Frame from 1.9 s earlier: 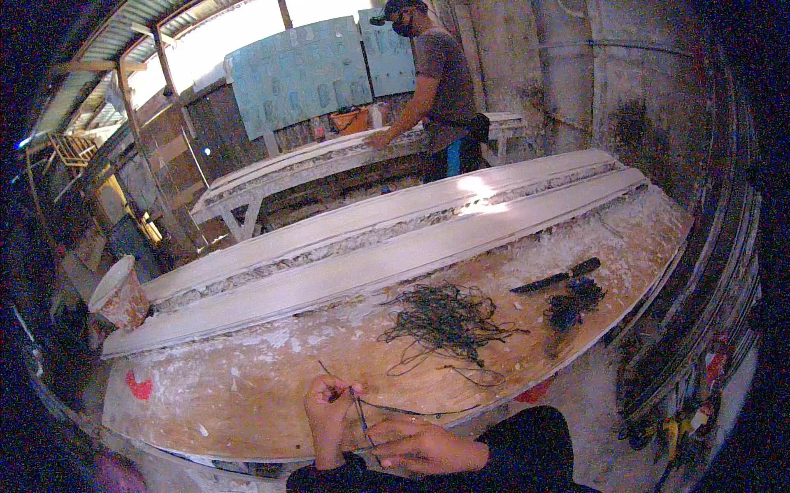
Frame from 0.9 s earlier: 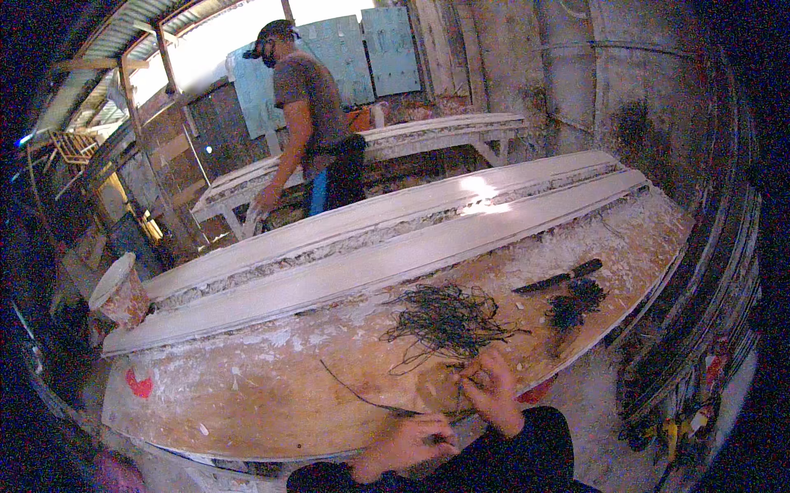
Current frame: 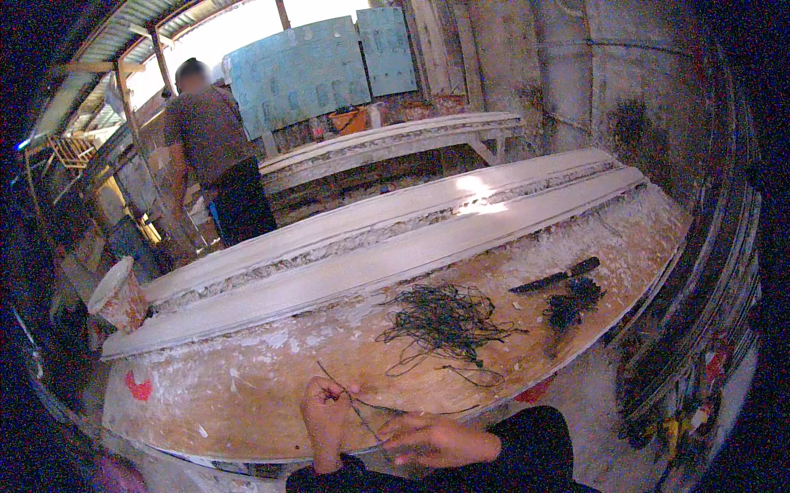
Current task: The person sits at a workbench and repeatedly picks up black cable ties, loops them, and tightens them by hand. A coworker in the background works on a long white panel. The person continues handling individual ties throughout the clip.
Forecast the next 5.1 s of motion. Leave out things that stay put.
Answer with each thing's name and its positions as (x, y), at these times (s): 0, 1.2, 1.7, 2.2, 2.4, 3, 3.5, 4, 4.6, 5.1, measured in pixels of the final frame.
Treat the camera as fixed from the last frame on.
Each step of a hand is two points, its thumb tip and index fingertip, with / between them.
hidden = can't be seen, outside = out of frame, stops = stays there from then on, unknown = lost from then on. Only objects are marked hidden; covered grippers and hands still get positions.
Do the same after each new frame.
thin dark tie strand: (367, 423) (387, 419) (389, 418) (415, 401) (434, 399) (453, 402) (425, 398) (381, 405) (419, 402) (464, 391)
left hand: (345, 393)/(339, 393) (373, 395)/(363, 397) (380, 395)/(374, 396) (412, 413)/(410, 407) (435, 427)/(430, 422) (455, 456)/(440, 451) (415, 421)/(403, 420) (365, 386)/(361, 387) (409, 410)/(406, 406) (463, 437)/(450, 430)
right hand: (402, 461)/(388, 452) (407, 460)/(400, 454) (412, 450)/(404, 443) (429, 409)/(435, 405) (442, 394)/(449, 389) (447, 381)/(445, 377) (436, 379)/(435, 375) (415, 442)/(406, 435) (436, 403)/(439, 398) (463, 363)/(464, 354)

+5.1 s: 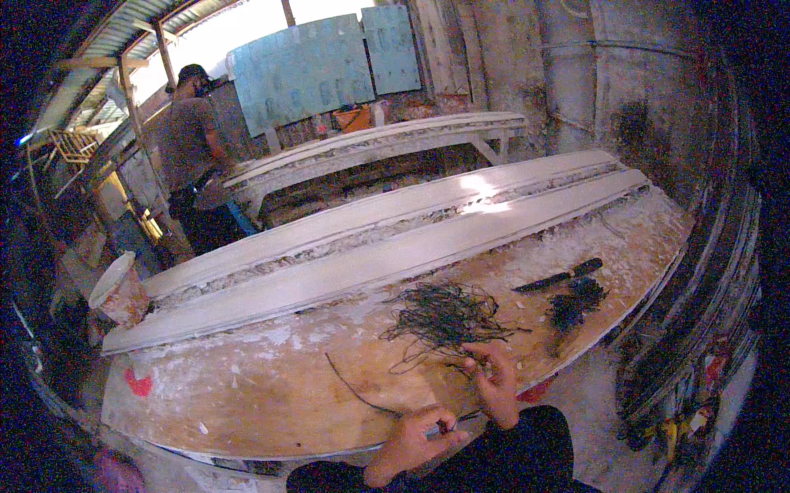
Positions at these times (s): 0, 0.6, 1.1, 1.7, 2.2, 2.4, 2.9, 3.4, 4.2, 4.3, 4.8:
thin dark tie strand: (467, 389) (364, 414) (397, 412) (458, 407) (450, 406) (454, 414) (416, 394) (391, 407) (404, 401) (426, 385) (476, 347)
left hand: (465, 436)/(452, 428) (358, 384)/(351, 384) (385, 392)/(382, 392) (464, 451)/(457, 443) (462, 451)/(462, 446) (461, 461)/(461, 458) (394, 409)/(389, 403) (364, 394)/(360, 392) (370, 389)/(366, 383) (386, 397)/(383, 378) (425, 412)/(428, 399)
right hand: (466, 361)/(468, 353) (388, 462)/(370, 453) (413, 434)/(407, 428) (457, 377)/(452, 365) (446, 383)/(434, 378) (446, 383)/(441, 381) (447, 391)/(447, 384) (425, 426)/(422, 420) (441, 413)/(436, 411) (456, 391)/(457, 389) (479, 353)/(481, 333)

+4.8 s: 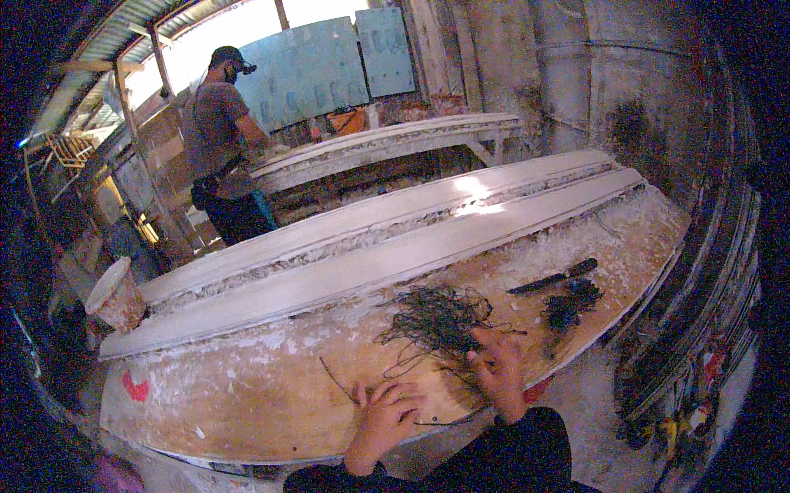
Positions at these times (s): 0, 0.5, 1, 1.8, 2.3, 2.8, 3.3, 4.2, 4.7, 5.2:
long black tie strip: (413, 423) (392, 415) (398, 403) (420, 377) (414, 360) (436, 347) (416, 369) (418, 374) (423, 392) (384, 354)
left hand: (420, 415)/(424, 402) (387, 417)/(385, 411) (383, 402)/(382, 396) (369, 397)/(368, 393) (370, 392)/(368, 386) (395, 392)/(397, 392) (412, 402)/(413, 401) (416, 408)/(413, 405) (395, 442)/(389, 440) (393, 393)/(392, 388)
right hand: (473, 356)/(475, 336) (408, 430)/(397, 411) (415, 411)/(420, 405) (506, 360)/(499, 352) (498, 373)/(494, 356) (425, 396)/(428, 393) (420, 396)/(423, 393) (423, 395)/(421, 379) (433, 383)/(428, 357) (417, 413)/(409, 400)

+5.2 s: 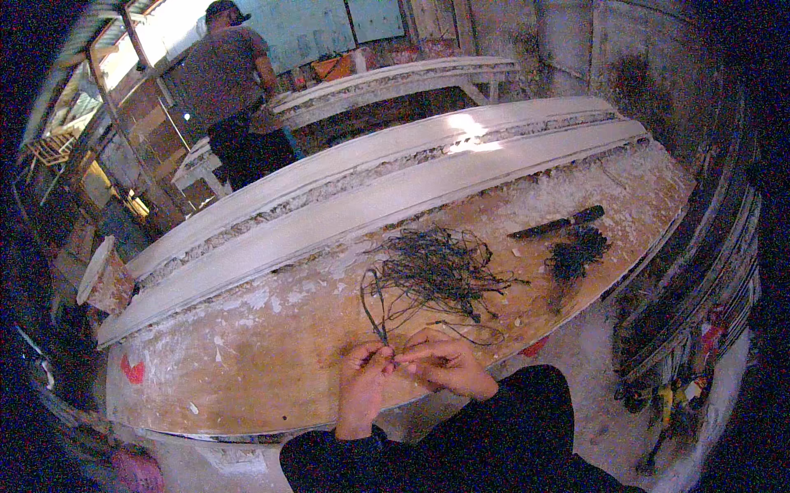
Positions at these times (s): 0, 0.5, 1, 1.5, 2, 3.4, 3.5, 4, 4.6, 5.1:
long black tie strip: (373, 308) (379, 313) (382, 313) (363, 310) (368, 312) (419, 328) (419, 328) (421, 330) stops
left hand: (384, 353)/(383, 347) (389, 357)/(391, 353) (396, 351)/(395, 350) (386, 347)/(385, 349) (391, 354)/(386, 357) (400, 358)/(388, 353) stops
right hand: (411, 375)/(402, 360) (410, 372)/(402, 362) (409, 373)/(405, 365) (410, 375)/(405, 366) (412, 370)/(413, 365) (411, 365)/(402, 362) (411, 366)/(401, 362) (413, 363)/(411, 358) stops

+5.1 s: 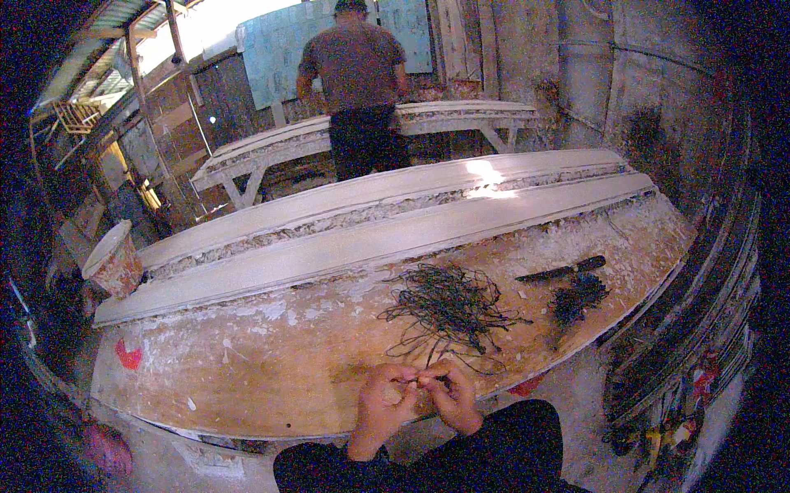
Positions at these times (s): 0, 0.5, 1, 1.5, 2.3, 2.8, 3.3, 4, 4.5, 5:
long black tie strip: (432, 359) (424, 360) (426, 359) (427, 357) (429, 356) (427, 355) (428, 355) (414, 367) (418, 379) (419, 379)
left hand: (412, 385)/(408, 374) (416, 388)/(412, 376) (419, 386)/(413, 375) (413, 383)/(407, 371) (412, 380)/(407, 369) (414, 377)/(407, 370) (415, 378)/(393, 358) (413, 378)/(408, 372) stops

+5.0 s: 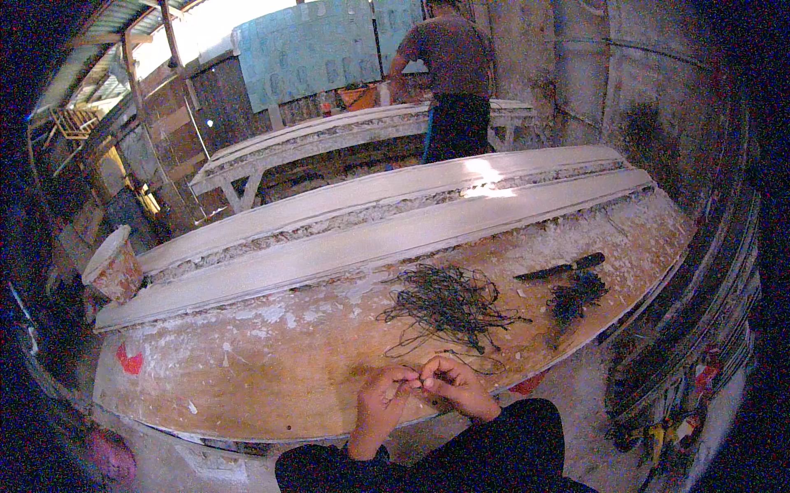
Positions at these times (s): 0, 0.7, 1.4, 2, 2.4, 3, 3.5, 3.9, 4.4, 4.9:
long black tie strip: (418, 380) (413, 372) (412, 368) (413, 366) (413, 367) (413, 367) (413, 367) (419, 367) (415, 364) (413, 363)

